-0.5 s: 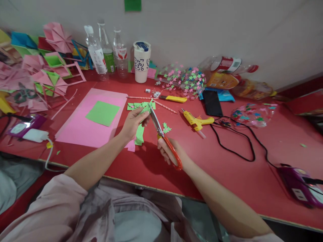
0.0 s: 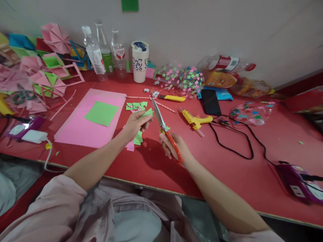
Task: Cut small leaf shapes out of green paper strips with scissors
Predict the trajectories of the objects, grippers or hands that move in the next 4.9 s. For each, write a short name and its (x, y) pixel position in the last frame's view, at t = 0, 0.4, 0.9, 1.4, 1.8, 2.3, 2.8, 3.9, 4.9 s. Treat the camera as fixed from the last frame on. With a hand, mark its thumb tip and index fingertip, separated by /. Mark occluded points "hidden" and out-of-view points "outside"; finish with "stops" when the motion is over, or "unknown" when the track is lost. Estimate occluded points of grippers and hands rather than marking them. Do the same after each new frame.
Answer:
red and yellow handled scissors: (166, 130) (173, 124) (170, 126) (166, 129) (162, 134) stops
green paper strip: (148, 114) (157, 135) (160, 127) (146, 107) (139, 100) stops
left hand: (152, 115)/(151, 122) (160, 139)/(157, 141) (161, 132)/(156, 135) (147, 114)/(144, 118) (141, 107)/(140, 113) stops
right hand: (158, 132)/(163, 142) (162, 133)/(167, 137) (163, 135)/(168, 139) (160, 134)/(166, 142) (155, 142)/(166, 146) (154, 142)/(166, 147) (154, 142)/(166, 147) (156, 137)/(163, 146) (156, 138)/(164, 146)

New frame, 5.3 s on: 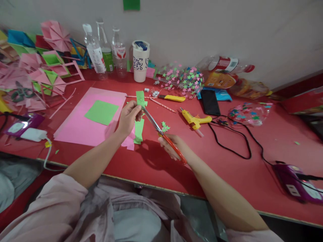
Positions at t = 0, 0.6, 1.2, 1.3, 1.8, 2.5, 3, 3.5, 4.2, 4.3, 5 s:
green paper strip: (140, 99) (135, 103) (134, 104) (134, 104) (135, 105) (139, 99) (141, 99) (142, 97) (147, 96) (147, 96) (148, 100)
left hand: (140, 106)/(139, 111) (141, 108)/(141, 113) (142, 109)/(144, 115) (142, 109)/(144, 115) (143, 110)/(144, 116) (139, 106)/(136, 108) (139, 105)/(139, 109) stops

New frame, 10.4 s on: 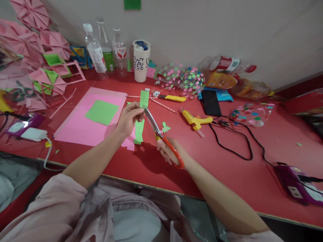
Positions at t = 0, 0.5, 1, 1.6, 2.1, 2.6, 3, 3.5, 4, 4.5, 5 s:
red and yellow handled scissors: (161, 135) (161, 134) (161, 135) (160, 135) (161, 135) (161, 133) (161, 133) (161, 132) (162, 133) (164, 128) (164, 127)
green paper strip: (144, 99) (145, 99) (145, 99) (145, 99) (145, 100) (147, 100) (148, 101) (150, 105) (150, 105) (148, 105) (149, 107)
left hand: (143, 109)/(138, 112) (143, 109)/(138, 112) (143, 110)/(138, 113) (143, 110)/(138, 113) (144, 110)/(138, 114) (142, 109)/(139, 111) (142, 109)/(140, 110) stops
right hand: (156, 138)/(160, 148) (156, 137)/(160, 148) (156, 138)/(160, 148) (155, 138)/(161, 147) (156, 138)/(162, 147) (156, 136)/(162, 146) (156, 137)/(161, 145) (156, 136)/(161, 146) (156, 139)/(163, 145) (158, 133)/(167, 141) (162, 130)/(167, 141)

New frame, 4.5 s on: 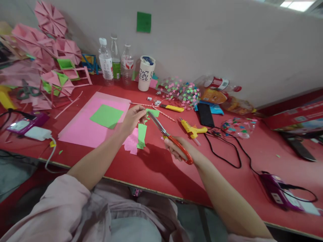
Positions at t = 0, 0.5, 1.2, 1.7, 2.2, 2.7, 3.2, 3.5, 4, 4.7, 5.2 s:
right hand: (162, 139)/(169, 147) (165, 137)/(169, 147) (159, 139)/(165, 147) (159, 141)/(164, 149) (159, 141)/(163, 149) (159, 140)/(163, 149) (158, 140)/(163, 149) (158, 141)/(163, 149) (158, 140)/(164, 149) (159, 141)/(163, 150) (160, 141)/(162, 150)

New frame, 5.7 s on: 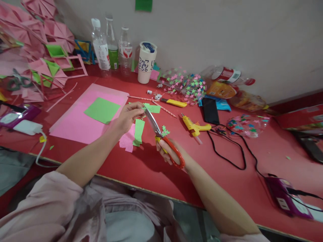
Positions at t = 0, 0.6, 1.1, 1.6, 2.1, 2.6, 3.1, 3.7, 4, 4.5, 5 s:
red and yellow handled scissors: (160, 136) (160, 136) (160, 135) (170, 128) (181, 125) (187, 124) (178, 126) (175, 127) (174, 127) (165, 133) (165, 135)
green paper strip: (153, 108) (153, 107) (154, 107) (147, 115) (166, 128) (173, 124) (165, 127) (166, 131) (161, 123) (146, 105) (149, 108)
left hand: (144, 111)/(141, 113) (145, 111)/(143, 114) (145, 111)/(142, 114) (145, 116)/(143, 116) (156, 128)/(153, 130) (162, 133)/(159, 136) (164, 132)/(160, 134) (163, 133)/(163, 131) (161, 125)/(156, 123) (146, 106)/(143, 108) (149, 109)/(146, 111)
right hand: (158, 139)/(160, 149) (156, 138)/(160, 148) (155, 138)/(159, 148) (161, 132)/(165, 141) (169, 130)/(173, 136) (174, 126)/(179, 133) (165, 131)/(171, 138) (164, 132)/(168, 139) (164, 131)/(169, 139) (157, 140)/(168, 144) (158, 140)/(165, 147)

